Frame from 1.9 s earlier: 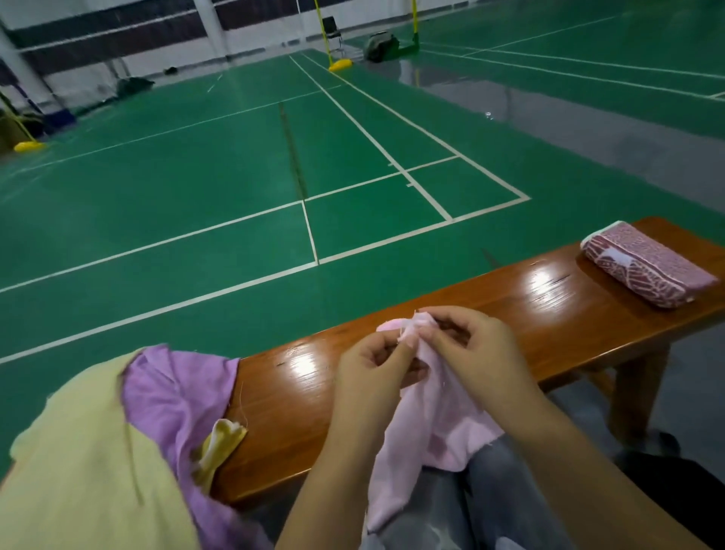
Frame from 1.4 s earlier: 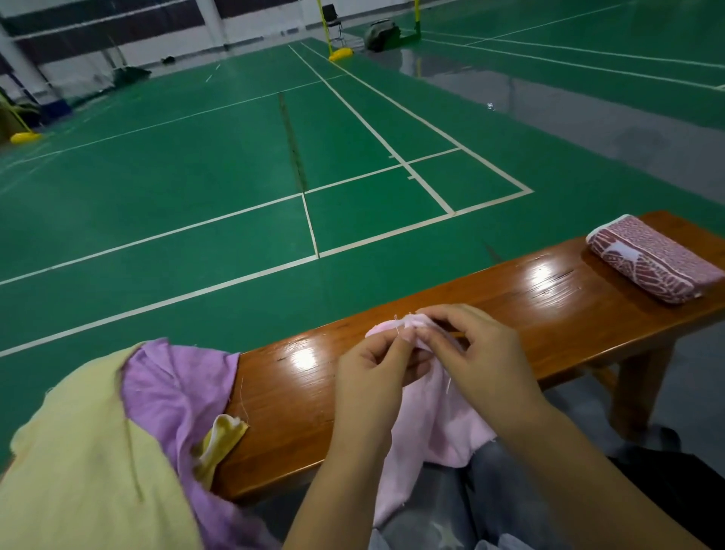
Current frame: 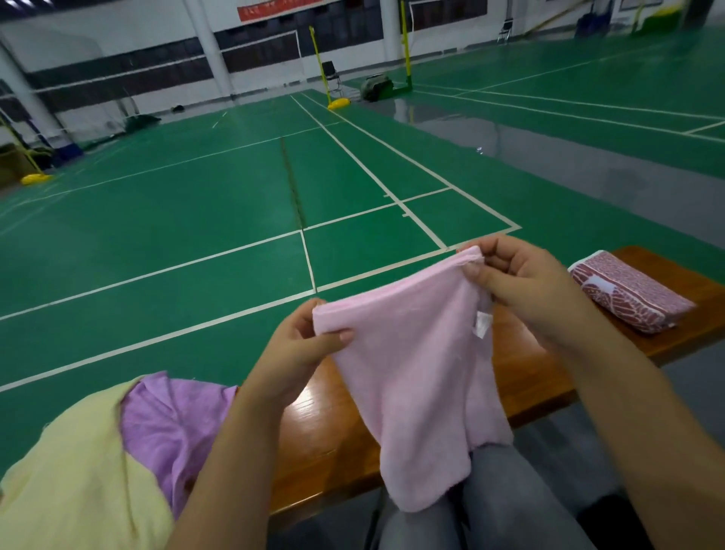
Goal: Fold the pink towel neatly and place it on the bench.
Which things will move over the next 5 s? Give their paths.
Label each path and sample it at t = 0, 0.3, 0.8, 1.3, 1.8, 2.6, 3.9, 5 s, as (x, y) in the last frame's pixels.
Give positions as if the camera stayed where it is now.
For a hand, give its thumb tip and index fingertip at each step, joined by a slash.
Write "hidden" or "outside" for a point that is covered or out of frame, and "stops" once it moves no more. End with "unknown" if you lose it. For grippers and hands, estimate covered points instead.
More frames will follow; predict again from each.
pink towel: (417, 369) (408, 357) (413, 379) (387, 285) (394, 407) (393, 422) (385, 421) (390, 425)
left hand: (356, 344)/(340, 329) (348, 301)/(342, 280) (323, 275)/(313, 268) (319, 243)/(312, 243) (364, 481)/(366, 469) (344, 389)/(342, 397) (354, 484)/(367, 435) (342, 417)/(336, 417)
right hand: (461, 266)/(455, 253) (455, 238)/(448, 230) (520, 226)/(483, 217) (448, 197)/(442, 194) (468, 449)/(457, 444) (429, 363)/(425, 360) (462, 472)/(420, 441) (431, 389)/(444, 380)

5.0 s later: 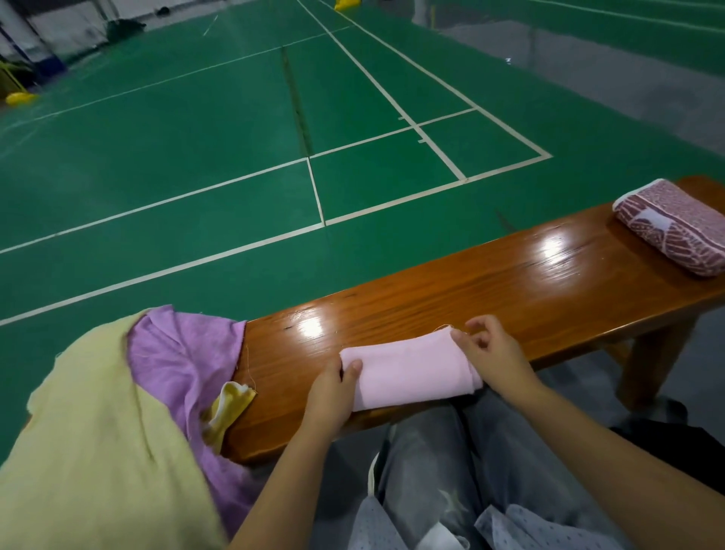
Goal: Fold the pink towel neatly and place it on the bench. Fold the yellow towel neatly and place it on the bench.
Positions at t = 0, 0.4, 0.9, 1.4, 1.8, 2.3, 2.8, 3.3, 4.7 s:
pink towel: (409, 370) (403, 365) (406, 364) (401, 361) (489, 307) (609, 255) (651, 244) (639, 253) (639, 253)
yellow towel: (100, 451) (100, 451) (100, 451) (100, 451) (100, 451) (100, 451) (100, 451) (100, 451) (77, 484)
left hand: (355, 357)/(348, 356) (348, 354)/(339, 358) (350, 351)/(334, 351) (389, 368)/(372, 358) (485, 302)/(464, 300) (595, 231)/(578, 254) (624, 220)/(610, 243) (415, 316)/(426, 324) (134, 359)/(128, 367)
right hand: (452, 332)/(466, 322) (446, 344)/(456, 306) (447, 345)/(467, 335) (446, 361)/(466, 348) (531, 322)/(551, 321) (653, 279)/(673, 285) (675, 283)/(703, 279) (469, 310)/(469, 303) (300, 382)/(294, 355)

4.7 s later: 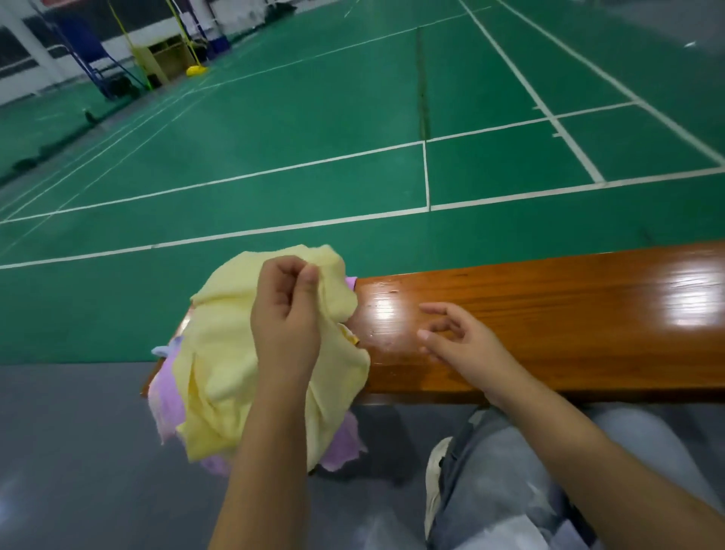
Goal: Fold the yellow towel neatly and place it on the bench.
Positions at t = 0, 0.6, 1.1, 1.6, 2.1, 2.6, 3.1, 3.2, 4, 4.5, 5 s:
yellow towel: (255, 352) (624, 314) (589, 320) (542, 350) (535, 351) (509, 349) (512, 351) (517, 350) (556, 345) (555, 349) (564, 387)
left hand: (309, 268)/(310, 271) (641, 147)/(649, 158) (510, 194)/(512, 205) (459, 325)/(456, 316) (439, 317)/(440, 323) (396, 312)/(389, 318) (410, 329)/(404, 325) (415, 311)/(407, 310) (508, 245)/(513, 255) (463, 245)/(451, 257) (557, 310)/(549, 330)
right hand: (420, 331)/(417, 306) (627, 259)/(620, 218) (718, 201)/(703, 213) (647, 358)/(672, 345) (680, 323)/(676, 325) (636, 327)/(646, 316) (639, 355)/(648, 331) (655, 331)/(653, 307) (632, 299)/(618, 269) outside (563, 327)/(559, 326)

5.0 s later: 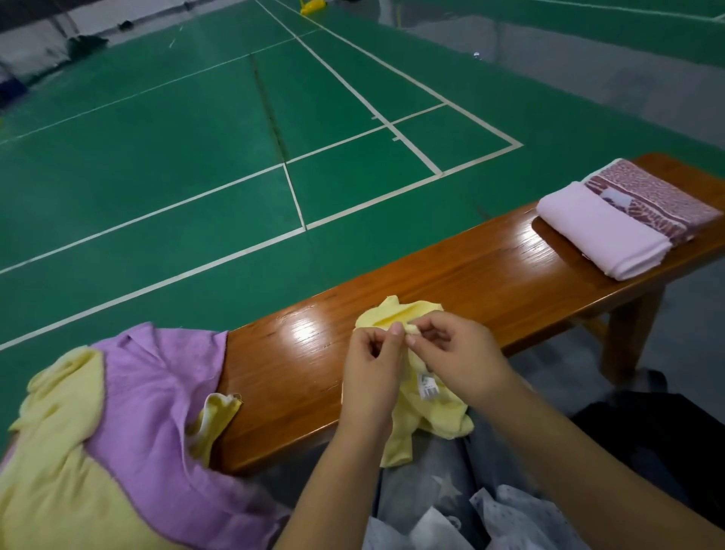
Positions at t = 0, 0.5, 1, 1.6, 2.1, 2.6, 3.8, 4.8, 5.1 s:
yellow towel: (417, 391) (415, 392) (420, 393) (422, 393) (415, 375) (376, 295) (429, 346) (367, 239) (421, 318)
left hand: (396, 319)/(398, 337) (406, 348)/(406, 345) (410, 337)/(401, 338) (406, 350)/(421, 335) (381, 328)/(372, 323) (251, 222)/(252, 223) (288, 391)/(285, 374) (88, 201)/(95, 211) (201, 249)/(204, 257)
right hand: (404, 333)/(402, 332) (411, 337)/(407, 331) (410, 333)/(406, 330) (411, 349)/(411, 333) (454, 350)/(453, 338) (502, 203)/(507, 189) (503, 257)/(499, 256) (575, 63)/(555, 81) (507, 172)/(508, 176)

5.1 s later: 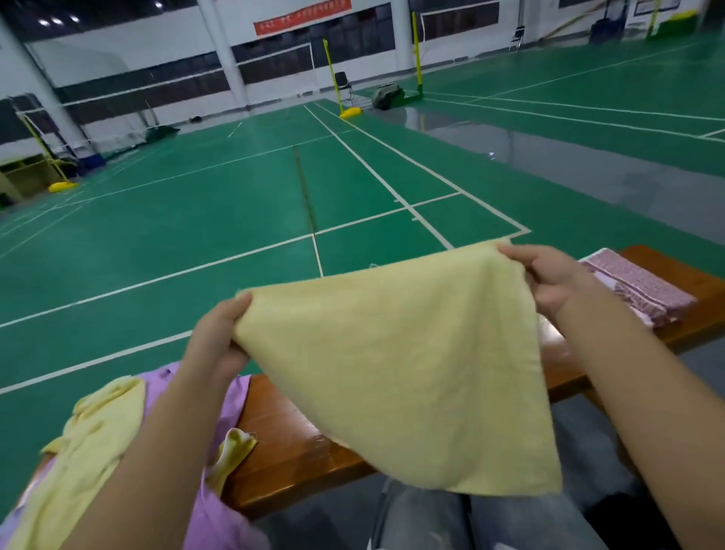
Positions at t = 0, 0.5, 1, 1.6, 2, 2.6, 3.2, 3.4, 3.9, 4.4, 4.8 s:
yellow towel: (421, 363) (424, 435) (416, 436) (417, 430) (418, 405) (407, 343) (421, 392) (397, 327) (413, 393) (416, 400) (417, 401)
left hand: (253, 294)/(254, 300) (403, 360)/(399, 366) (402, 368)/(411, 363) (379, 380)/(395, 358) (384, 379)/(380, 351) (340, 294)/(329, 296) (343, 279)/(339, 293) (323, 233)/(321, 240) (371, 404)/(374, 404) (358, 363)/(359, 370) (372, 349)/(364, 353)
right hand: (491, 252)/(491, 255) (413, 352)/(416, 350) (408, 364)/(406, 362) (410, 354)/(408, 346) (414, 313)/(403, 312) (456, 249)/(457, 242) (453, 257)/(453, 261) (441, 213)/(441, 215) (463, 378)/(459, 380) (453, 366)/(455, 369) (455, 372)/(458, 374)

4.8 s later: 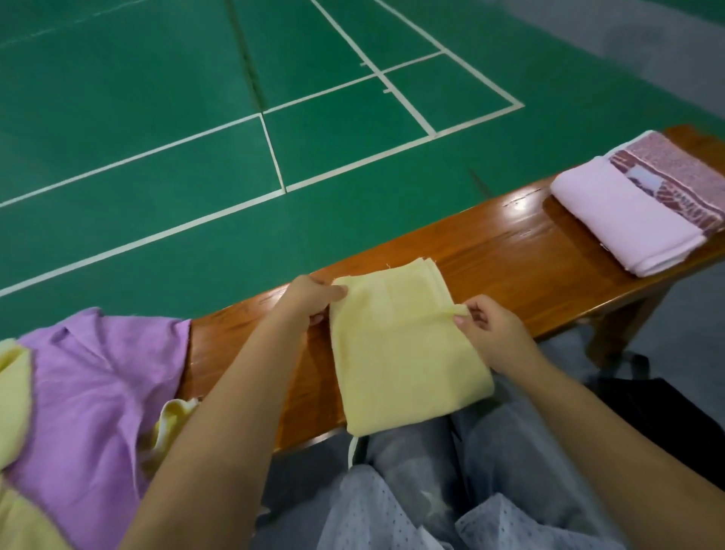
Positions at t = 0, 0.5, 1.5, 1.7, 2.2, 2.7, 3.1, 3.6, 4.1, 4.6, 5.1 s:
yellow towel: (406, 349) (401, 345) (399, 327) (398, 326) (391, 326) (407, 375) (410, 359) (402, 354) (401, 356) (384, 366) (456, 317)
left hand: (345, 285)/(336, 290) (319, 271)/(313, 259) (333, 277)/(321, 270) (330, 280)/(316, 274) (376, 419)/(369, 347) (355, 440)/(365, 413) (344, 346)/(343, 358) (334, 332)/(331, 341) (329, 336)/(313, 336) (373, 381)/(362, 374) (437, 310)/(430, 314)
right hand: (455, 314)/(457, 315) (452, 310)/(455, 308) (420, 259)/(425, 255) (420, 258)/(426, 254) (454, 399)/(430, 349) (470, 399)/(464, 396) (456, 331)/(459, 309) (449, 329)/(455, 282) (446, 326)/(458, 314) (439, 365)/(452, 353) (502, 330)/(516, 331)

